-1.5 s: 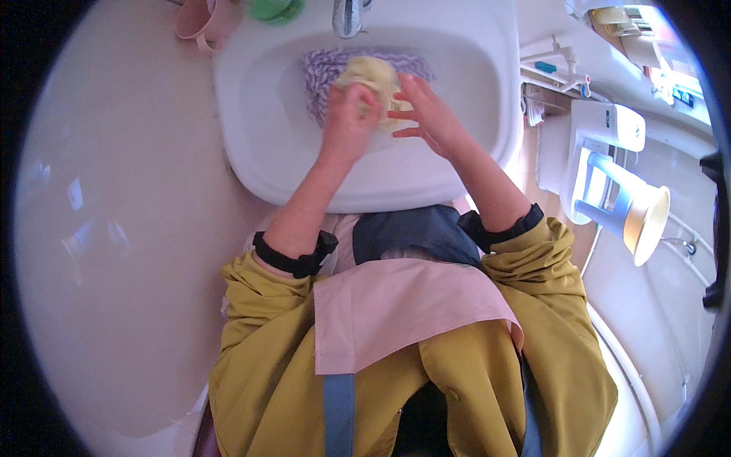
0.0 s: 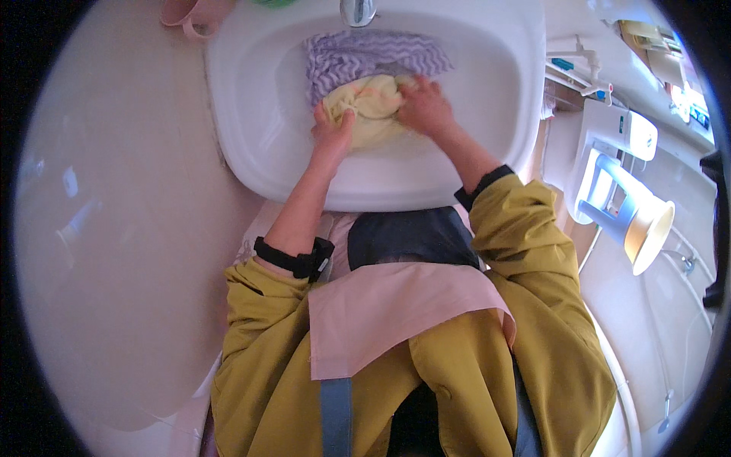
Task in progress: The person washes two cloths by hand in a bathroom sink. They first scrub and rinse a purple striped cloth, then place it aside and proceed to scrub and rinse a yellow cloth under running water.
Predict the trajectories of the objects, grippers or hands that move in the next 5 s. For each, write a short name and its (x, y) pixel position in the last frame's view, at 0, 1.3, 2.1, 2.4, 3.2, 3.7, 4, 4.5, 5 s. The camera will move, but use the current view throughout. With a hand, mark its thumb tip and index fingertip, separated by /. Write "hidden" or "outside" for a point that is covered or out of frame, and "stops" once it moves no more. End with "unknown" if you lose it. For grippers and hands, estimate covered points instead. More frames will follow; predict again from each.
yellow cloth: (365, 105) (359, 95) (350, 114) (372, 133) (386, 121) (386, 112) (385, 108) (382, 103) (367, 108)
purple and white striped cloth: (365, 57) (365, 57) (365, 57) (362, 70) (503, 4) outside outside outside (429, 0)
left hand: (351, 110)/(325, 108) (341, 88)/(362, 87) (337, 127)/(327, 123) (359, 173)/(351, 155) (350, 151)/(346, 143) (352, 147)/(345, 139) (354, 144)/(345, 138) (350, 128)/(323, 115) (341, 121)/(318, 113)
right hand: (407, 104)/(411, 84) (353, 120)/(356, 105) (385, 117)/(392, 95) (346, 79)/(362, 49) (536, 36)/(518, 2) outside outside outside (393, 88)/(403, 64)

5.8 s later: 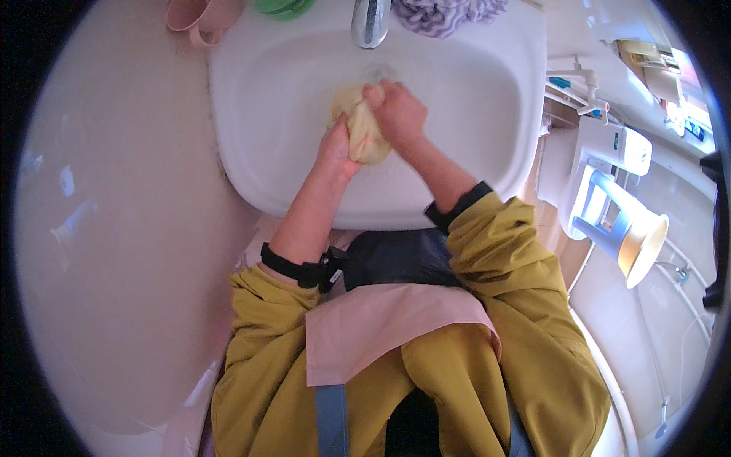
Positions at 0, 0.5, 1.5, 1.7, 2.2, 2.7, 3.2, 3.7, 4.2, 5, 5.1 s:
yellow cloth: (359, 123) (345, 107) (356, 110) (349, 111) (350, 93) (364, 97) (343, 94) (356, 89) (361, 96) (365, 84) (365, 79)
left hand: (350, 109)/(360, 107) (330, 127)/(302, 135) (350, 141)/(333, 126) (344, 130)/(328, 130) (362, 101)/(367, 96) (333, 108)/(334, 98) (343, 110)/(342, 115) (360, 104)/(372, 99) (324, 110)/(321, 112) (364, 102)/(372, 99) (358, 102)/(366, 97)
right hand: (367, 91)/(379, 92) (397, 109)/(399, 89) (419, 89)/(430, 78) (389, 112)/(398, 99) (377, 90)/(385, 96) (437, 81)/(445, 74) (373, 111)/(384, 104) (361, 95)/(371, 98) (419, 88)/(421, 72) (376, 87)/(387, 85) (358, 115)/(366, 112)

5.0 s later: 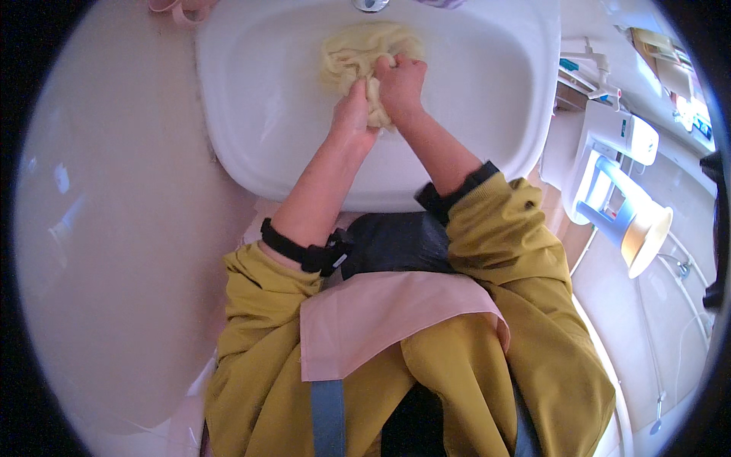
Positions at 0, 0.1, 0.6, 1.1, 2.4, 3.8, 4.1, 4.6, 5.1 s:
yellow cloth: (363, 59) (363, 54) (362, 72) (361, 59) (370, 95) (374, 83) (370, 84) (352, 65) (377, 90)
left hand: (362, 79)/(371, 75) (356, 78)/(365, 73) (346, 101)/(340, 98) (341, 79)/(359, 88) (343, 74)/(357, 74) (320, 57)/(331, 63) (335, 95)/(320, 99) (346, 78)/(358, 76) (341, 95)/(330, 84)
right hand: (376, 62)/(387, 61) (355, 93)/(365, 89) (394, 100)/(392, 84) (326, 125)/(335, 122) (383, 62)/(392, 63) (411, 60)/(414, 42) (415, 83)/(430, 58) (344, 89)/(371, 78) (424, 76)/(434, 66)

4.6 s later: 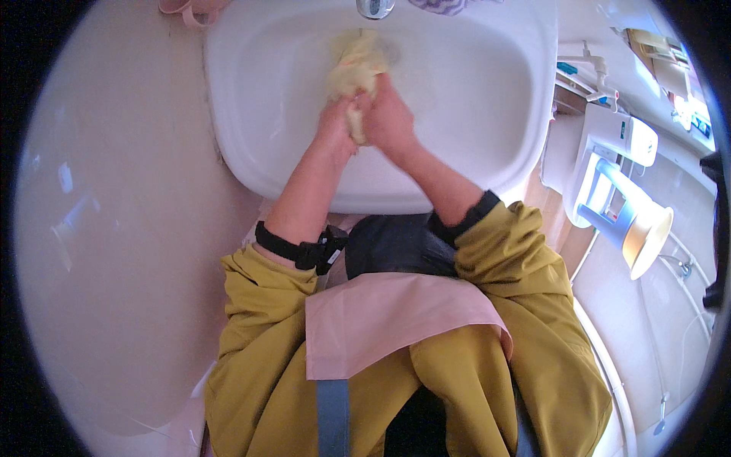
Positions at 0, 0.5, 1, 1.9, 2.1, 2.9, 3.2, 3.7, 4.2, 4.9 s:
yellow cloth: (358, 73) (382, 97) (363, 90) (373, 80) (361, 82) (372, 82) (355, 83) (362, 67) (375, 77) (362, 66)
left hand: (352, 85)/(363, 83) (347, 102)/(336, 91) (339, 103)/(325, 112) (339, 102)/(314, 98) (332, 103)/(297, 105) (363, 87)/(349, 81) (341, 103)/(311, 110) (354, 70)/(370, 62) (355, 96)/(348, 87) (347, 75)/(362, 79)
right hand: (350, 96)/(376, 86) (427, 85)/(437, 74) (401, 88)/(416, 78) (432, 77)/(438, 53) (410, 88)/(412, 61) (411, 70)/(429, 63) (399, 106)/(393, 83) (351, 96)/(363, 96) (432, 62)/(439, 62) (349, 112)/(356, 100)

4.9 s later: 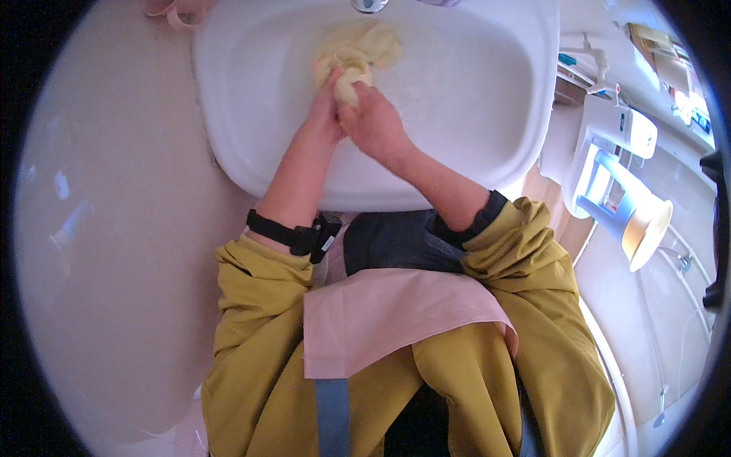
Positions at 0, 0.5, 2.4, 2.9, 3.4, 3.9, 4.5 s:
yellow cloth: (354, 59) (381, 62) (349, 85) (379, 70) (370, 72) (358, 90) (361, 96)
left hand: (339, 69)/(355, 72) (407, 140)/(388, 90) (336, 66)/(367, 65) (336, 63)/(328, 65) (325, 82)/(350, 88) (334, 72)/(356, 71) (346, 128)/(336, 113)
right hand: (342, 107)/(349, 94) (382, 87)/(394, 63) (330, 120)/(336, 98) (428, 59)/(437, 51) (370, 111)/(378, 90) (372, 67)/(382, 71) (405, 94)/(405, 68)

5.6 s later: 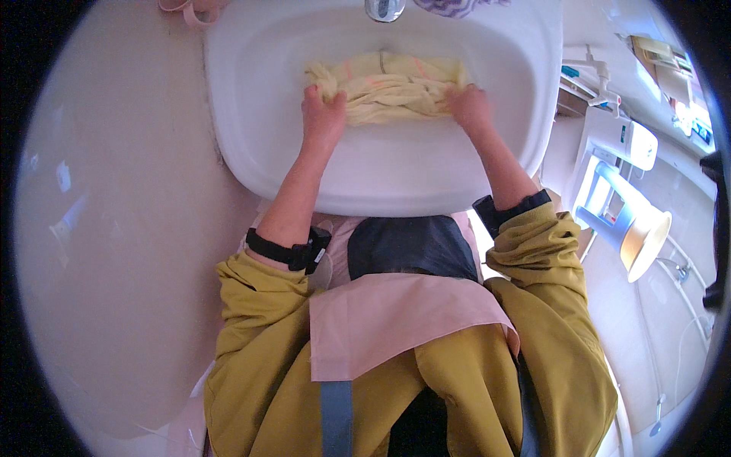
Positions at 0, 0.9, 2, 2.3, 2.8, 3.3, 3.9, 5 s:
yellow cloth: (386, 89) (350, 84) (355, 87) (361, 78) (359, 87) (348, 85) (375, 81) (374, 82)
left hand: (343, 91)/(315, 84) (363, 83)/(372, 75) (358, 79)/(375, 81) (360, 74)/(371, 72) (350, 101)/(340, 98) (355, 78)/(371, 80) (335, 105)/(319, 97) (363, 85)/(361, 79)
right hand: (447, 86)/(460, 87) (358, 104)/(371, 103) (358, 111)/(366, 110) (375, 97)/(377, 88) (411, 84)/(415, 63) (357, 116)/(366, 99) (456, 68)/(460, 54) (408, 70)/(419, 66)

